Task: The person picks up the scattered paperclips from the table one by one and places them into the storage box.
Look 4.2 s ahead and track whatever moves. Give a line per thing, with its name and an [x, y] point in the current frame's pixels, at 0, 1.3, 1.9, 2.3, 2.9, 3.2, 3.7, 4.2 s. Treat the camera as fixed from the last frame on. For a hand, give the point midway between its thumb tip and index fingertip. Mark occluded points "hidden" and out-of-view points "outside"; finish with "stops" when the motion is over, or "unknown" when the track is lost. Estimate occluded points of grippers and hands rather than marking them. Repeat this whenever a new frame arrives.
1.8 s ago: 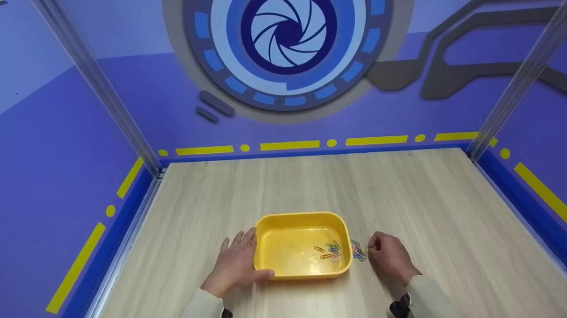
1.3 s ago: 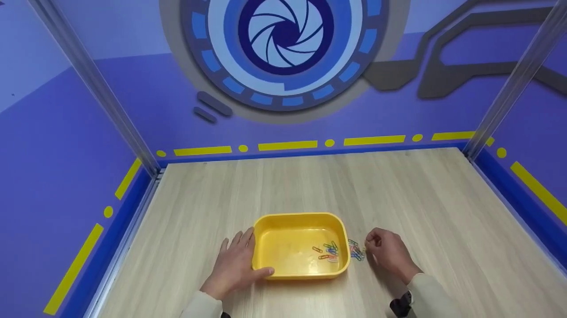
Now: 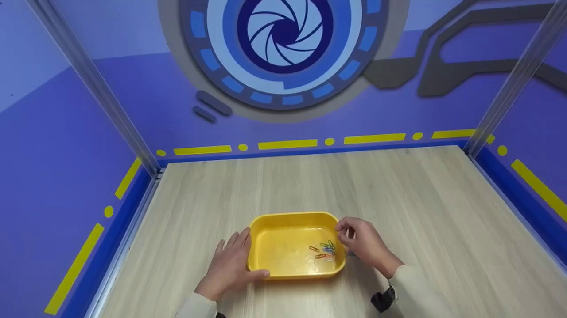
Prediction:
yellow paperclip: [338, 235] [321, 244] hidden hidden hidden hidden hidden hidden
right hand: [340, 237] [326, 245] [334, 242] [345, 239] [353, 240] [359, 242] [365, 249] [364, 253]

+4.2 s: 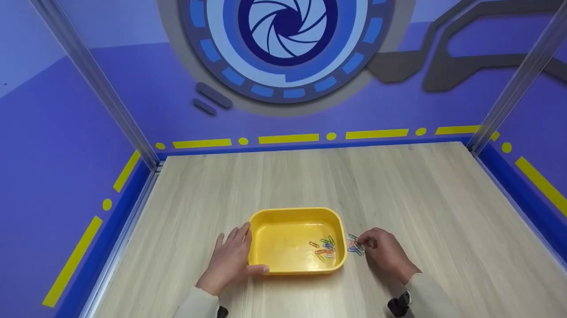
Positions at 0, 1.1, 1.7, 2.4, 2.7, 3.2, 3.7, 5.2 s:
yellow paperclip: [360, 246] [359, 245] [356, 238] [349, 234] [345, 235] [336, 235] [328, 237] hidden
right hand: [364, 249] [364, 249] [360, 243] [352, 236] [348, 236] [340, 237] [333, 239] [343, 232]

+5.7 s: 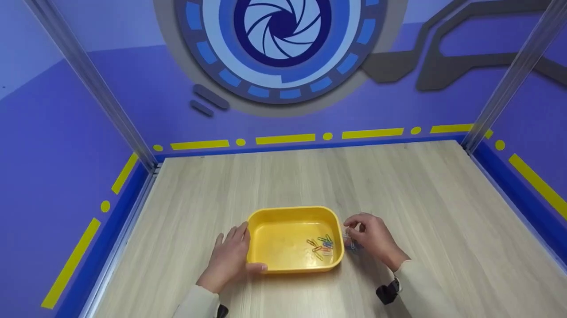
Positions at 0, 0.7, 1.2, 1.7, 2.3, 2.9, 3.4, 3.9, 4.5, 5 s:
pale paperclip: hidden hidden [352, 238] [352, 238] [353, 235] [348, 233] [345, 230] [343, 233] [338, 237] [332, 237]
right hand: [348, 232] [353, 239] [352, 242] [355, 242] [357, 239] [353, 237] [349, 233] [347, 235] [342, 239] [335, 239]

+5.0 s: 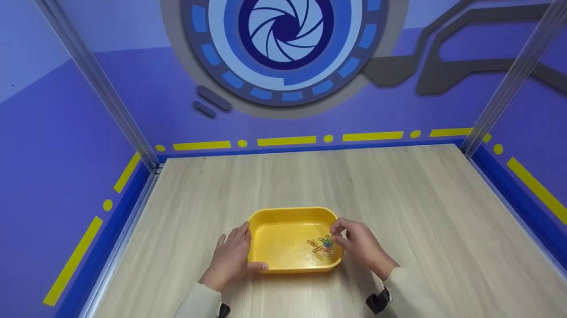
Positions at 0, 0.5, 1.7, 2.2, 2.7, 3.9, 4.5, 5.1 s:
blue paperclip: hidden hidden hidden hidden hidden [358, 244] [352, 236] [342, 234]
right hand: [336, 239] [334, 239] [354, 238] [359, 244] [361, 247] [362, 248] [356, 243] [346, 237]

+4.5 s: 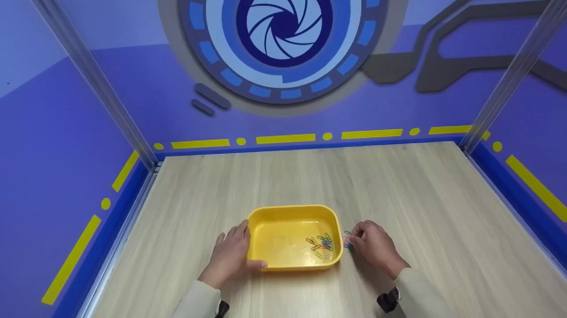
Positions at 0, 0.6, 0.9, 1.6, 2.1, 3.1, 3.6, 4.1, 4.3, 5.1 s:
blue paperclip: [351, 234] [341, 232] [336, 233] [322, 243] [319, 254] stops
right hand: [355, 241] [345, 235] [339, 236] [326, 244] [327, 244] [347, 233] [354, 237] [358, 243] [359, 244] [361, 248]

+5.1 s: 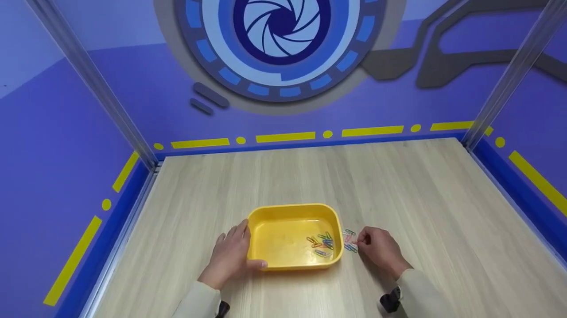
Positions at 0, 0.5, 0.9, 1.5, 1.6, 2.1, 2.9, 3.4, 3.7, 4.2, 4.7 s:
pink paperclip: [356, 242] [356, 241] [355, 237] [347, 236] [345, 236] [339, 237] [327, 240] hidden hidden hidden hidden
right hand: [361, 246] [361, 245] [360, 243] [353, 240] [352, 240] [344, 241] [333, 243] [337, 239] [340, 235] [346, 235] [351, 239]

